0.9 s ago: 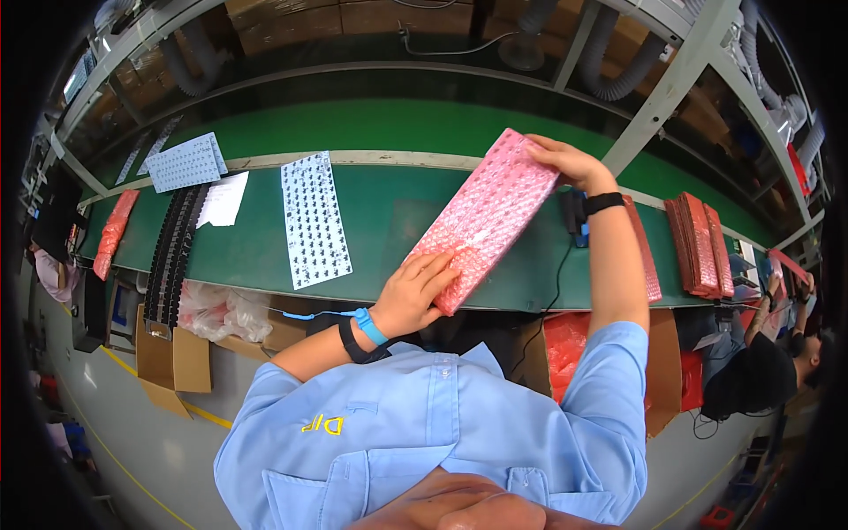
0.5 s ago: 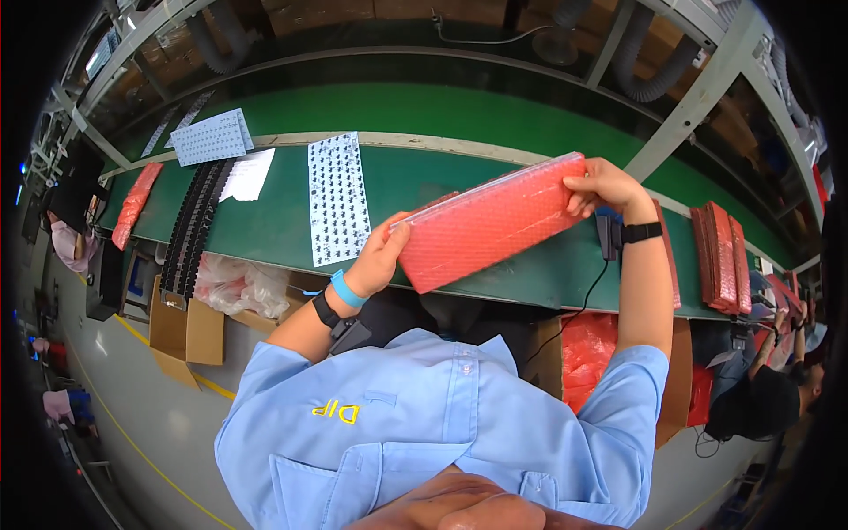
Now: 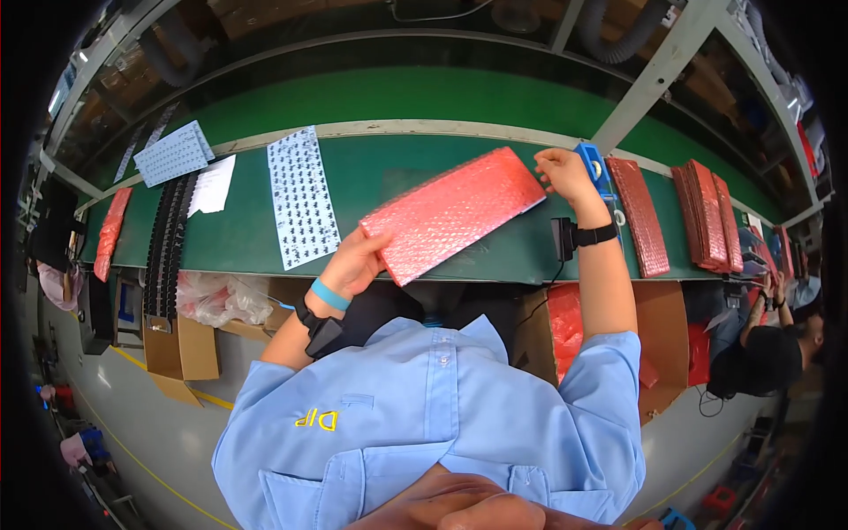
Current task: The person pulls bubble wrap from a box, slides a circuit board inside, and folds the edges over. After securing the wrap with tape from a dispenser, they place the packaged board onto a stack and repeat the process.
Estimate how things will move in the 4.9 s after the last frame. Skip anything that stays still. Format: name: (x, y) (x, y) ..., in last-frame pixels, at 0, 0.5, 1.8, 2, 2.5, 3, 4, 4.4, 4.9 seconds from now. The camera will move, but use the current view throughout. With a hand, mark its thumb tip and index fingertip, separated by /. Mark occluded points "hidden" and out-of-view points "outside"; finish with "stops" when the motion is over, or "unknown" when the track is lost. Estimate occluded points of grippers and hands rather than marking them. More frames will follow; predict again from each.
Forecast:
circuit board in pink bubble wrap: (453, 215) (423, 246) (458, 220) stops
left hand: (380, 221)/(396, 214) (309, 182)/(343, 174) (385, 211)/(382, 182) (384, 232)/(381, 206) (389, 266)/(386, 245) (394, 265)/(396, 240) (397, 272)/(401, 245) (391, 272)/(390, 242) (390, 267)/(378, 236)
right hand: (535, 161)/(534, 160) (540, 241)/(511, 234) (613, 182)/(608, 194) (628, 203)/(621, 208) (615, 215)/(620, 229) (414, 225)/(435, 228) (422, 231)/(450, 217) (553, 194)/(569, 203) (619, 189)/(613, 201)

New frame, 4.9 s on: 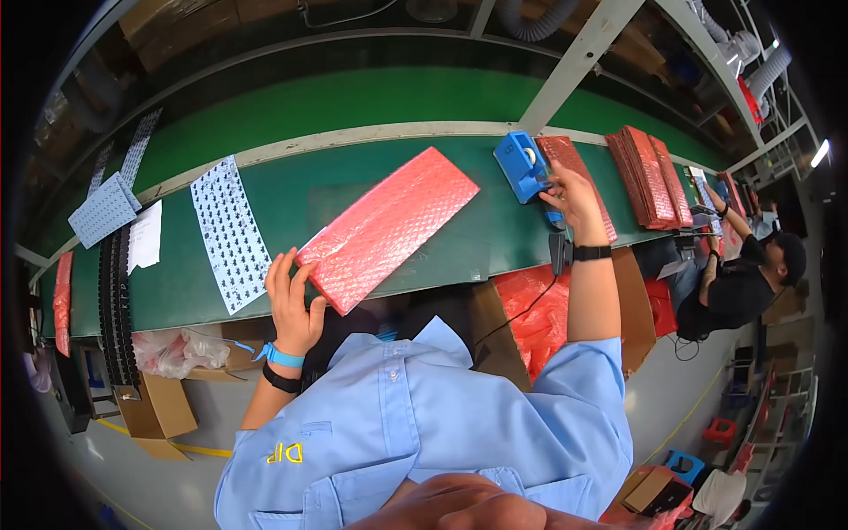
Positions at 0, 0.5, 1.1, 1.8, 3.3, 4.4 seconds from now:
circuit board in pink bubble wrap: (388, 228) (388, 228) (386, 228) (388, 229) (381, 224) (349, 249)
circuit board in pink bubble wrap: (583, 182) (583, 182) (583, 182) (583, 182) (666, 176) hidden
left hand: (328, 295)/(310, 264) (329, 297)/(311, 267) (334, 309)/(331, 282) (345, 315)/(338, 287) (323, 297)/(307, 271) (285, 298)/(298, 279)
right hand: (552, 167)/(547, 180) (548, 197)/(550, 211) (352, 276)/(373, 275) (386, 269)/(415, 256) (641, 191)/(665, 185) (436, 193)/(435, 188)

